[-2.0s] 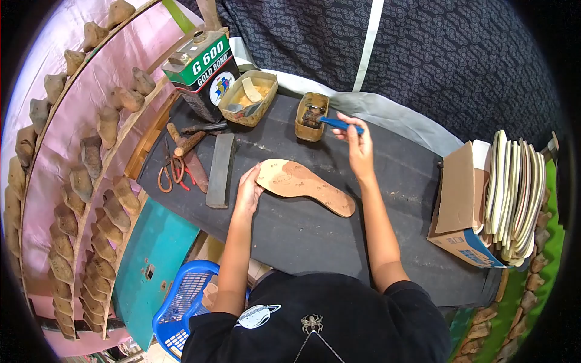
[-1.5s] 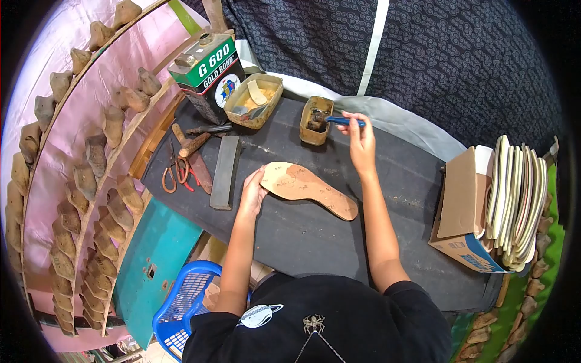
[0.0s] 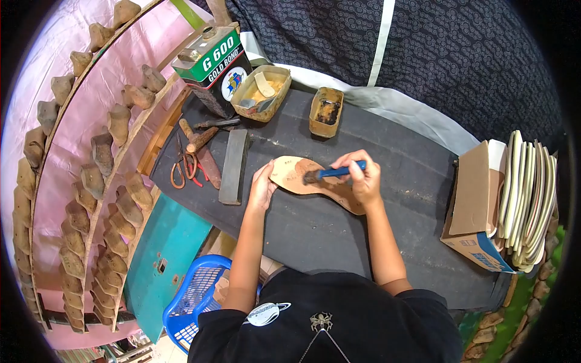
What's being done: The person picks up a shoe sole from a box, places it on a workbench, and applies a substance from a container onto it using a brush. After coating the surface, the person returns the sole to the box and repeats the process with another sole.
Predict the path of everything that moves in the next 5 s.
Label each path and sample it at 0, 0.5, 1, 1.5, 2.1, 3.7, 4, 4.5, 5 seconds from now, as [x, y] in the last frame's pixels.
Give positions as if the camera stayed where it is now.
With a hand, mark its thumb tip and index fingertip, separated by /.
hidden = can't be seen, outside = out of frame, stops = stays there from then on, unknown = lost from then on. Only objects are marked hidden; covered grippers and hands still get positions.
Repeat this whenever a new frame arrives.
blue-handled brush: [334, 172] [316, 172] [330, 177] [339, 179] [336, 186] [346, 119] [322, 174] [329, 195] [350, 188]
right hand: [350, 161]/[345, 164] [331, 168]/[328, 167] [341, 170]/[339, 171] [347, 166]/[344, 170] [340, 174]/[340, 176] [366, 124]/[361, 117] [350, 171]/[342, 167] [337, 193]/[335, 189] [363, 177]/[357, 180]

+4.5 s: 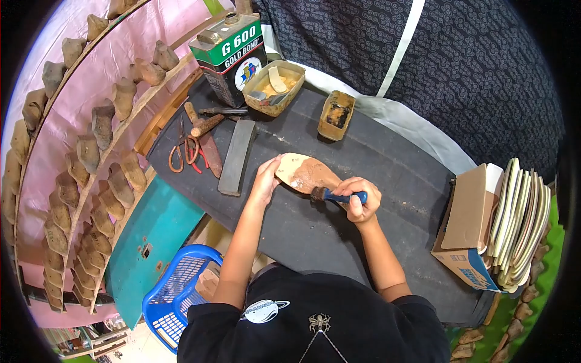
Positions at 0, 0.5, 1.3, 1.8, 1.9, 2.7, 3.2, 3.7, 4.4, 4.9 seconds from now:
blue-handled brush: [338, 196] [358, 192] [354, 182] [357, 177] [354, 177] [379, 186] [391, 200] [367, 203] [385, 217] [388, 215]
right hand: [346, 195]/[344, 191] [372, 182]/[365, 185] [372, 169]/[367, 176] [376, 166]/[370, 174] [373, 165]/[367, 174] [389, 164]/[385, 175] [411, 186]/[400, 190] [379, 199]/[376, 200] [403, 216]/[393, 217] [413, 218]/[399, 215]

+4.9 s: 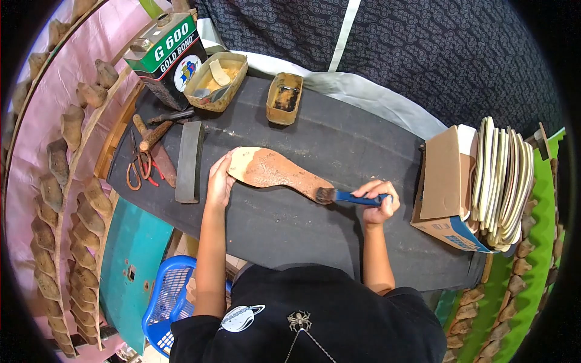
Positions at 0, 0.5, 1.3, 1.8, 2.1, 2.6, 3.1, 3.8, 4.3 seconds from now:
tan shoe sole: [281, 172] [282, 172] [283, 172] [283, 171] [282, 171] [280, 170] [268, 175] [237, 289] [247, 337]
blue-handled brush: [352, 198] [351, 192] [362, 189] [367, 183] [314, 103] [297, 95] stops
left hand: [228, 155]/[240, 150] [229, 155]/[240, 150] [229, 155]/[239, 150] [228, 155]/[239, 149] [228, 156]/[239, 150] [228, 154]/[239, 149] [212, 158]/[225, 151] [181, 274]/[189, 255] [209, 346]/[206, 331]
right hand: [382, 196]/[366, 195] [389, 185]/[372, 187] [400, 176]/[383, 180] [406, 165]/[389, 170] [353, 104]/[338, 104] [308, 91]/[308, 86] [324, 111]/[332, 99] [205, 266]/[201, 256] [220, 328]/[213, 322]

